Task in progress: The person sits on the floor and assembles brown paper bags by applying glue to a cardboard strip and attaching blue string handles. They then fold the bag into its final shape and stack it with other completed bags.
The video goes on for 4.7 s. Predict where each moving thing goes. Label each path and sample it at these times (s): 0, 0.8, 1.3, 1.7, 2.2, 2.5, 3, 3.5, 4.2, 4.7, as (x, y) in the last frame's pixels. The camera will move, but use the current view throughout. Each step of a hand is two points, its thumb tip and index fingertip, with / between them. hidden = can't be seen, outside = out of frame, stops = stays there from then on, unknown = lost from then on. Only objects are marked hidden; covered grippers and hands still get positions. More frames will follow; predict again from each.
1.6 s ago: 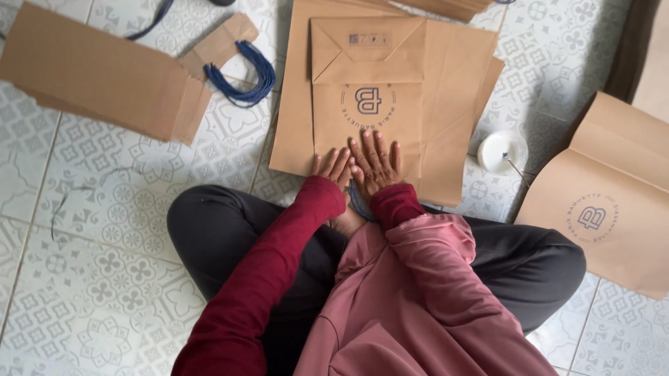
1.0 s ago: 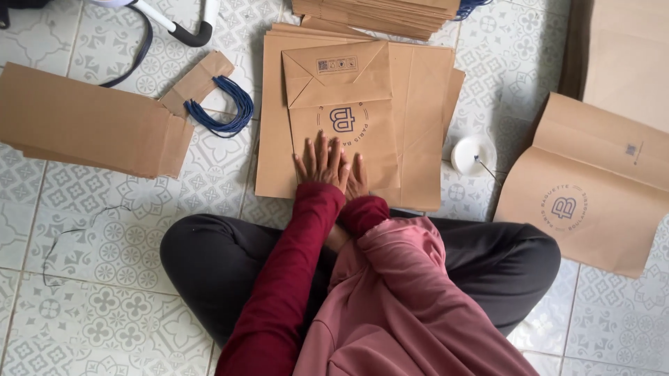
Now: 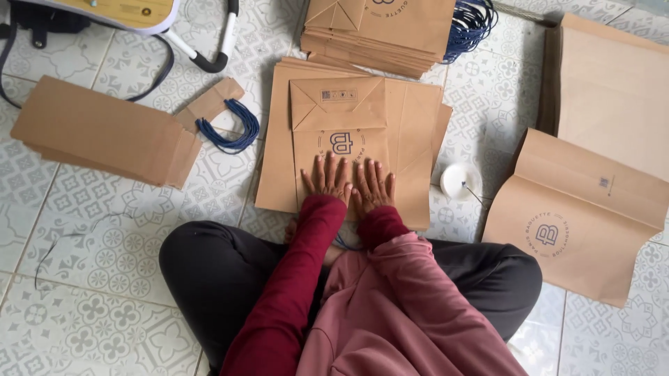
brown paper bag with blue handles: (341, 146) (339, 151) (339, 149) (341, 150) (340, 148) (341, 152) (339, 146) (342, 149) (341, 155) (328, 160)
left hand: (350, 185)/(346, 162) (348, 140)/(340, 116) (349, 142)/(341, 120) (352, 149)/(352, 124) (351, 150)/(352, 124) (351, 150)/(351, 125) (324, 127)/(319, 106) (337, 139)/(329, 116) (309, 175)/(295, 155) (302, 183)/(288, 169)
right hand: (352, 192)/(357, 166) (365, 134)/(360, 119) (362, 136)/(352, 124) (362, 135)/(354, 124) (365, 132)/(359, 120) (365, 123)/(363, 109) (349, 134)/(350, 119) (351, 136)/(350, 121) (400, 173)/(400, 167) (420, 178)/(414, 163)

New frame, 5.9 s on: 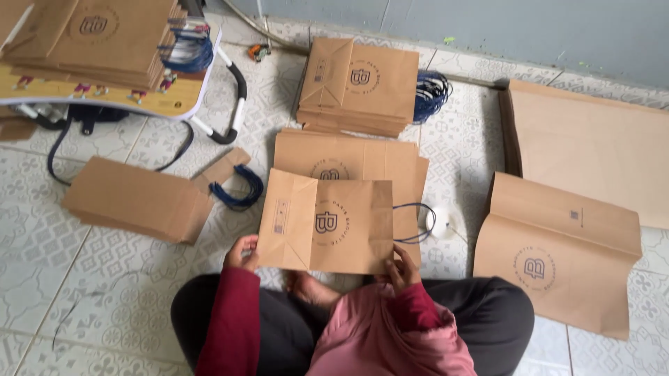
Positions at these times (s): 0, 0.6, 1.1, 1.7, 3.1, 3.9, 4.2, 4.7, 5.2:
brown paper bag with blue handles: (327, 222) (364, 57) (362, 78) (358, 87) stops
flat unfolded brown paper bag: (350, 162) (350, 162) (350, 162) (350, 162) (350, 162) (337, 196) (335, 197) (324, 194) (320, 195)
left hand: (257, 251)/(256, 237) (288, 85)/(285, 74) (309, 104)/(298, 96) (318, 188)/(310, 172) (327, 245)/(321, 222) (276, 236)/(261, 221) (267, 222)/(263, 218) (253, 216)/(251, 210) (255, 212)/(257, 210)
right hand: (385, 263)/(394, 241) (423, 110)/(432, 98) (404, 128)/(419, 114) (378, 202)/(381, 198) (396, 139)/(394, 150) (391, 255)/(407, 239) (397, 255)/(411, 232) (402, 235)/(416, 217) (396, 205)/(402, 207)

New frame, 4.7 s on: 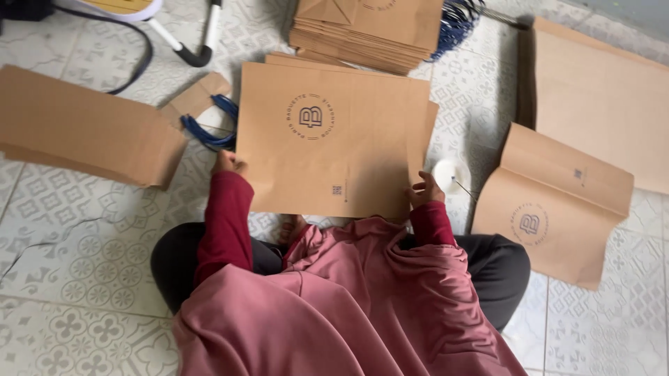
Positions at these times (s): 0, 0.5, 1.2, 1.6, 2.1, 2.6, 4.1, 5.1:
flat unfolded brown paper bag: (331, 141) (331, 139) (332, 166) (337, 124) (340, 122) (340, 113) (340, 122) (365, 117)
left hand: (238, 161)/(235, 155) (240, 157)/(241, 155) (229, 162)/(226, 159) (201, 106)/(199, 104) (249, 157)/(234, 155) (259, 159)/(244, 157) (255, 182)/(246, 179) (245, 97)/(234, 73)
right hand: (405, 190)/(421, 172) (401, 157)/(406, 160) (420, 170)/(424, 179) (466, 103)/(470, 116) (414, 155)/(419, 166) (320, 174)/(319, 152) (381, 144)/(402, 124) (470, 174)/(494, 157)

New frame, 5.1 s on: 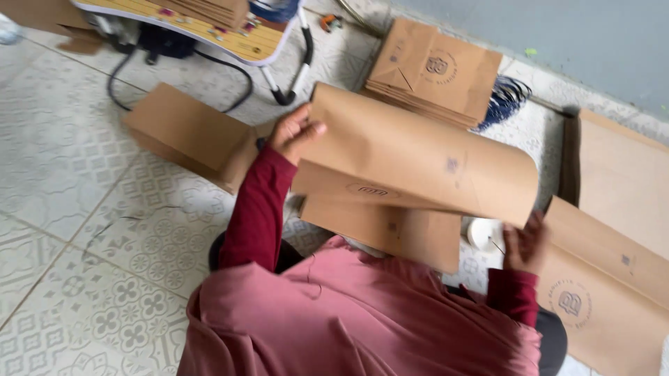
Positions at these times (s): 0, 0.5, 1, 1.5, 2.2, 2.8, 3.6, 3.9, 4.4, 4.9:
flat unfolded brown paper bag: (413, 162) (353, 196) (338, 212) (344, 259) (315, 226) (343, 191) (391, 193) (377, 167) (367, 188) (373, 180)
left hand: (320, 128)/(315, 110) (299, 235)/(305, 228) (290, 260)/(273, 235) (266, 222)/(275, 224) (174, 168)/(177, 168) (378, 167)/(366, 169) (311, 135)/(303, 133) (289, 68)/(288, 49) (406, 163)/(401, 139) (396, 170)/(387, 149)
right hand: (506, 227)/(531, 215) (347, 255)/(357, 194) (310, 252)/(315, 233) (325, 232)/(329, 223) (419, 205)/(422, 200) (450, 198)/(452, 194) (503, 188)/(501, 186) (495, 156)/(493, 157) (424, 149)/(422, 146) (425, 151)/(430, 150)

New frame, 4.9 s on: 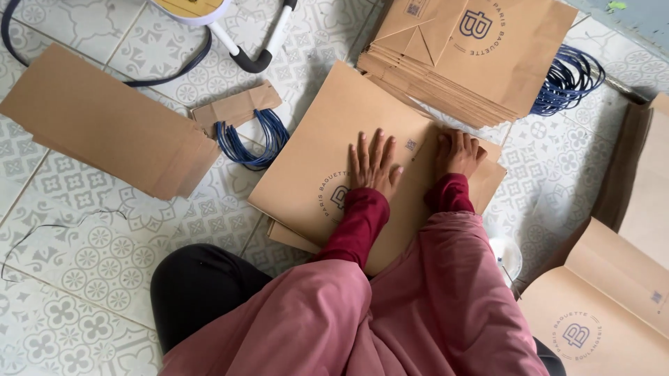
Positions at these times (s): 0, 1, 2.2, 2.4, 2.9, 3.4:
left hand: (400, 168)/(392, 139) (380, 186)/(369, 157) (268, 208)/(240, 203) (262, 203)/(256, 201) (259, 197)/(265, 200) (326, 232)/(311, 206)
right hand: (441, 137)/(447, 136) (393, 204)/(413, 183) (392, 207)/(413, 187) stops

